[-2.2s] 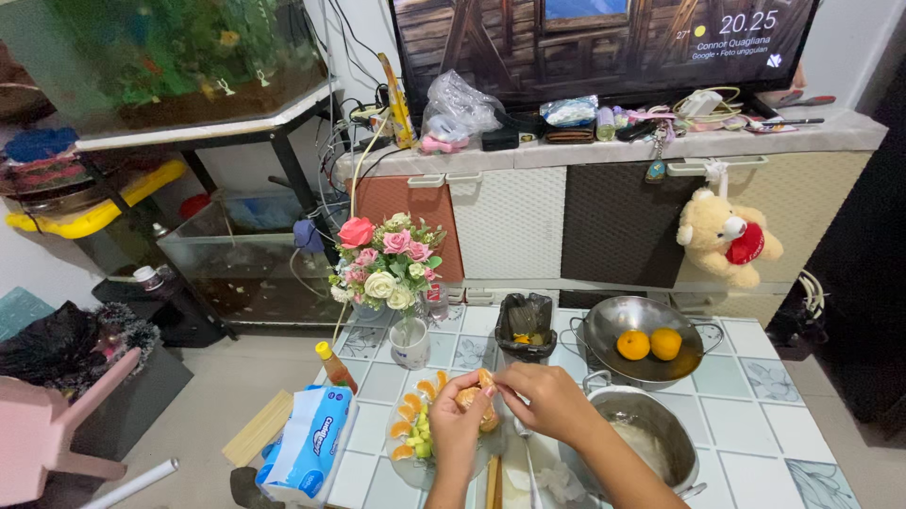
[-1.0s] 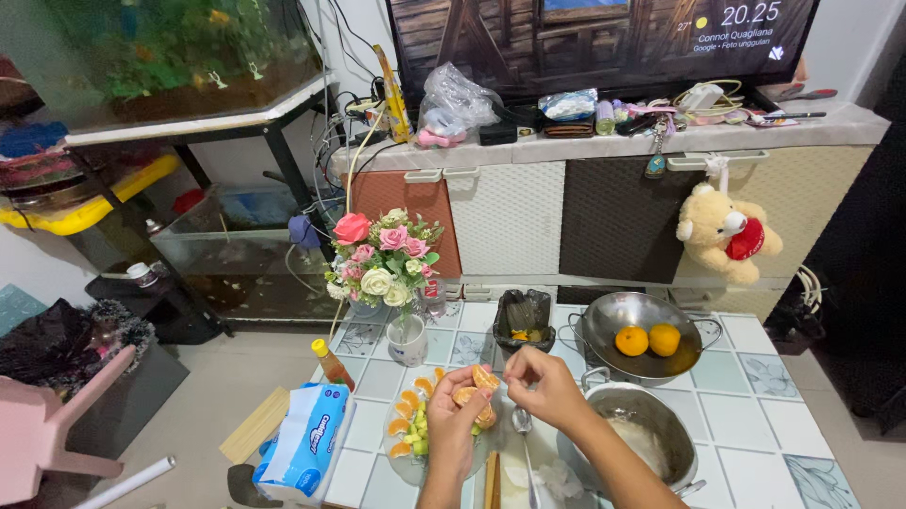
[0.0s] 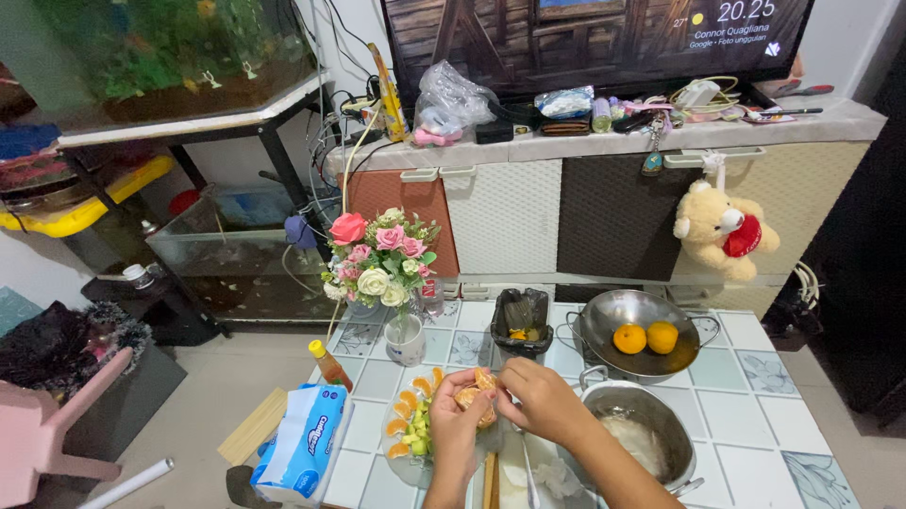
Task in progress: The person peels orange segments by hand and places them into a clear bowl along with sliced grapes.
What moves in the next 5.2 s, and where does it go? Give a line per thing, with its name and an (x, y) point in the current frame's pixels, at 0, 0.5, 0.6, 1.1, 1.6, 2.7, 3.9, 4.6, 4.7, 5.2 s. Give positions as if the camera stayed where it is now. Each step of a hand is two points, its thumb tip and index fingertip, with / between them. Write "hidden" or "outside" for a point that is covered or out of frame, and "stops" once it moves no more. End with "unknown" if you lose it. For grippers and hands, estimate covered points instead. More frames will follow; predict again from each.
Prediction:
left hand: (489, 392)/(479, 373) (480, 388)/(470, 369) (478, 387)/(468, 369) (478, 386)/(469, 372) (484, 389)/(476, 373) (478, 391)/(475, 373) (478, 390)/(475, 371) (465, 384)/(473, 373) (463, 385)/(471, 372) (489, 392)/(494, 394)
right hand: (499, 395)/(508, 387) (506, 385)/(517, 381) (506, 383)/(509, 381) (497, 389)/(497, 381) (502, 380)/(508, 374) (496, 397)/(487, 379) (495, 392)/(496, 377) (515, 358)/(511, 360) (517, 354)/(513, 356) (502, 378)/(501, 372)

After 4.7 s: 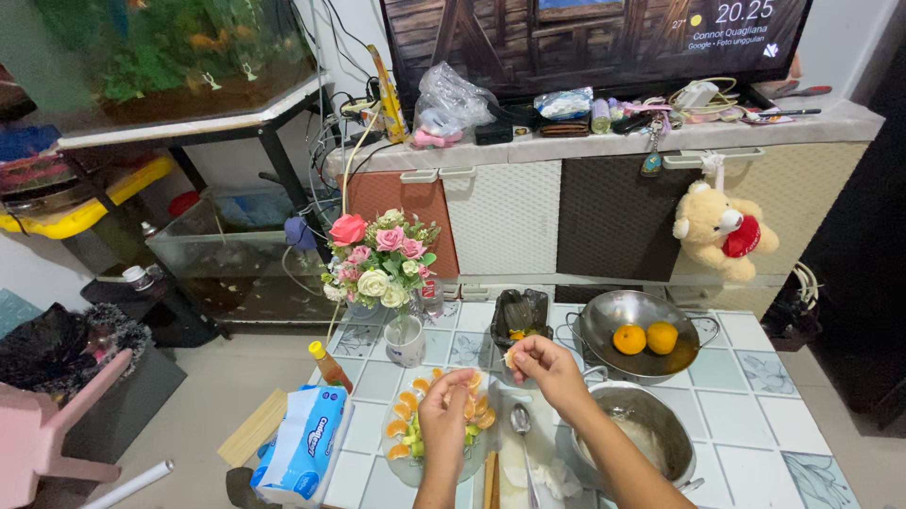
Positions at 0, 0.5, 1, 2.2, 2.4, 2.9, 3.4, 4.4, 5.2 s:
orange segment: (474, 380) (498, 386) (488, 380) (495, 388) (493, 384) (490, 385) (494, 385) (492, 383) (486, 380)
left hand: (463, 385)/(471, 372) (489, 392)/(494, 393) (483, 390)/(485, 389) (500, 399)/(489, 392) (490, 393)/(483, 392) (490, 394)/(480, 392) (492, 394)/(486, 387) (487, 391)/(482, 386) (482, 387)/(477, 382)
right hand: (517, 354)/(512, 356) (502, 378)/(500, 372) (494, 384)/(498, 378) (500, 378)/(507, 379) (502, 383)/(509, 385) (500, 383)/(495, 372) (504, 391)/(500, 382) (507, 369)/(510, 368) (529, 323)/(514, 314)

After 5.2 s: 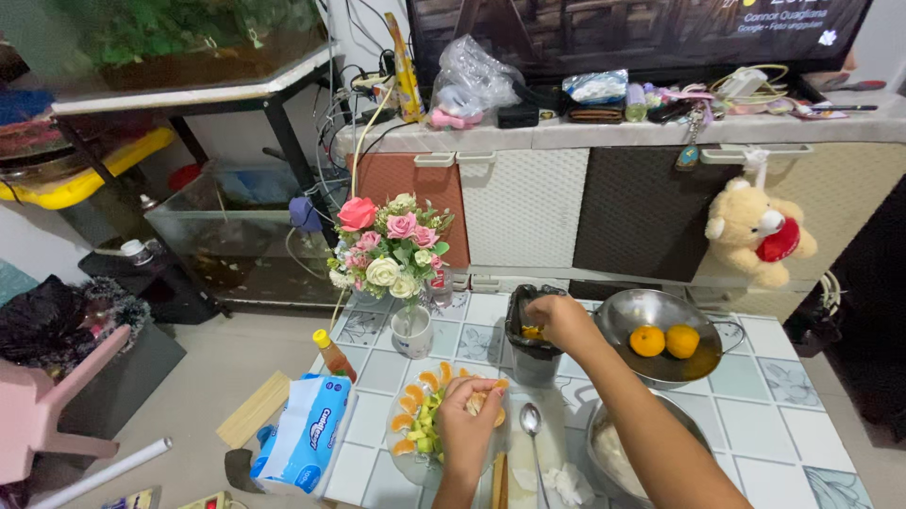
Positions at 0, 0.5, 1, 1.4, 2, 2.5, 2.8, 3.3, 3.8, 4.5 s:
peeled orange piece: (476, 403) (474, 394) (477, 392) (476, 394) (471, 395) (464, 402) (459, 410) (448, 415) (449, 410) (457, 413)
orange segment: (501, 385) (499, 375) (500, 373) (502, 374) (497, 375) (491, 384) (489, 395) (487, 410) (488, 421) (489, 428)
left hand: (497, 391)/(492, 386) (496, 384)/(491, 378) (498, 382)/(495, 377) (499, 383)/(494, 378) (492, 382)/(489, 378) (484, 394)/(483, 389) (481, 400)/(477, 392) (465, 406)/(466, 397) (464, 407)/(453, 387) (476, 410)/(463, 390)
right hand: (545, 322)/(529, 312) (539, 317)/(534, 313) (543, 321)/(516, 303) (543, 322)/(516, 298) (518, 326)/(520, 325) (499, 388)/(498, 380) (493, 398)/(493, 393) (500, 432)/(485, 422) (500, 448)/(495, 444) (505, 452)/(505, 448)

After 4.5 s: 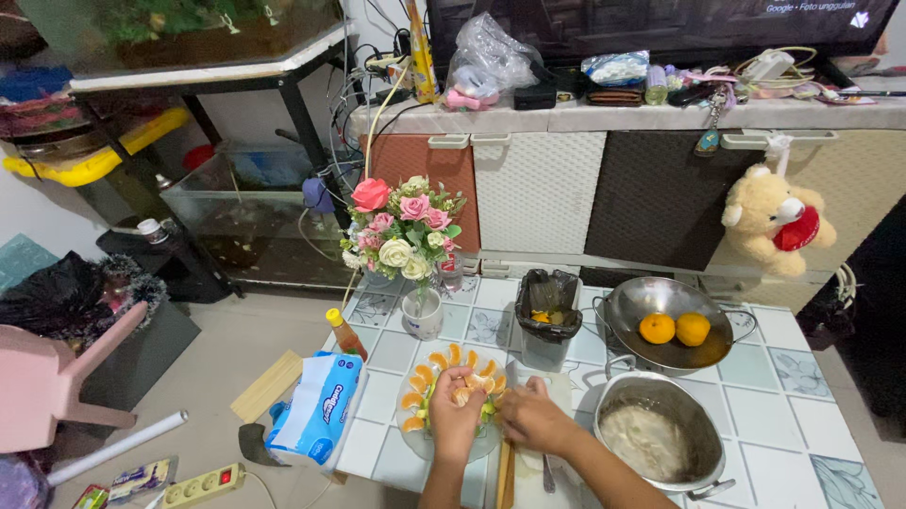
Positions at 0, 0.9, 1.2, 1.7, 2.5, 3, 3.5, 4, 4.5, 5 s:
peeled orange piece: (463, 393) (480, 390) (481, 389) (482, 387) (482, 391) (479, 392) (478, 390) (475, 388) (483, 393) (482, 395)
orange segment: (477, 380) (493, 377) (494, 375) (496, 374) (500, 379) (503, 366) (506, 372) (498, 369) (503, 377) (508, 385)
left hand: (482, 391)/(470, 371) (499, 387)/(490, 366) (502, 386)/(492, 366) (504, 381)/(491, 359) (507, 384)/(496, 381) (501, 382)/(490, 381) (501, 379)/(496, 371) (490, 376)/(484, 368) (495, 380)/(490, 374) (505, 388)/(506, 379)
right hand: (509, 432)/(509, 429) (552, 308)/(547, 309) (548, 309)/(536, 300) (539, 320)/(542, 319) (513, 369)/(515, 362) (513, 359)/(516, 358) (512, 362)/(516, 359) (531, 351)/(534, 348) (521, 361)/(517, 360) (512, 385)/(514, 380)

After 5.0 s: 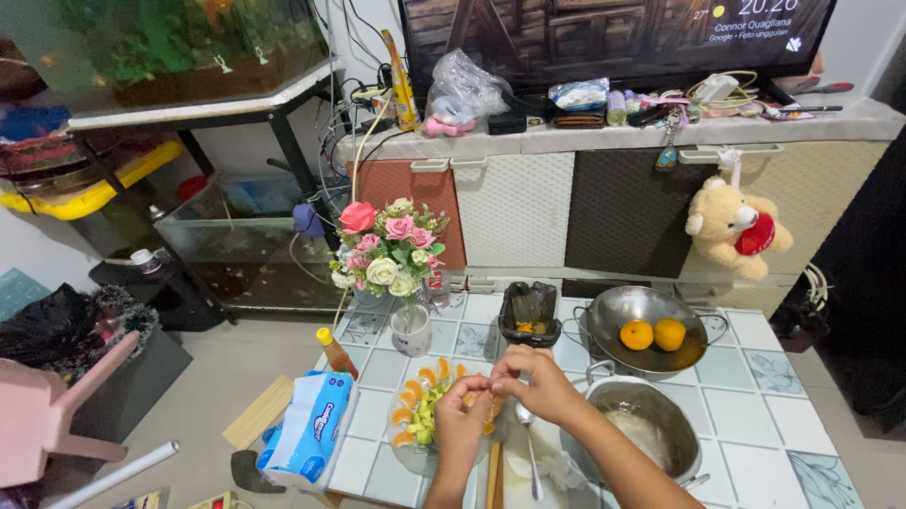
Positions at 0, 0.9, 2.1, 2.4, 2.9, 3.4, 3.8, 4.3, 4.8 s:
orange segment: (494, 389) (491, 380) (480, 373) (474, 369) (479, 374) (483, 370) (481, 374) (483, 371) (497, 380)
left hand: (492, 393)/(492, 384) (485, 388)/(482, 381) (471, 380)/(465, 370) (460, 377)/(457, 371) (469, 381)/(467, 377) (472, 380)/(472, 375) (472, 380)/(465, 362) (475, 380)/(473, 371) (484, 382)/(487, 372)
right hand: (497, 388)/(498, 383) (507, 368)/(507, 366) (519, 365)/(524, 367) (522, 359)/(527, 362) (512, 356)/(510, 351) (495, 366)/(497, 367) (502, 362)/(506, 362) (506, 378)/(499, 372) (514, 374)/(511, 374)

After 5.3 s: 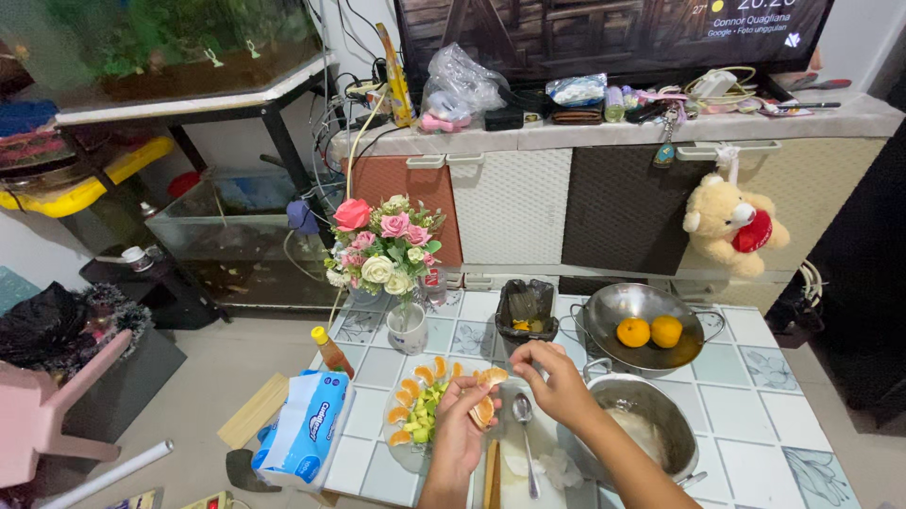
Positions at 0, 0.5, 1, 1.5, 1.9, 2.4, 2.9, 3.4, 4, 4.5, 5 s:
orange segment: (491, 376) (492, 379) (497, 387) (499, 389) (495, 381) (499, 388) (501, 392) (496, 390) (499, 391) (501, 394) (485, 379)
right hand: (515, 368)/(516, 362) (514, 382)/(511, 376) (516, 387)/(517, 383) (516, 375)/(517, 370) (506, 380)/(509, 377) (511, 373)/(514, 373) (518, 363)/(521, 365) (513, 377)/(505, 373) (506, 383)/(510, 380) (513, 375)/(514, 374) (507, 380)/(506, 369)

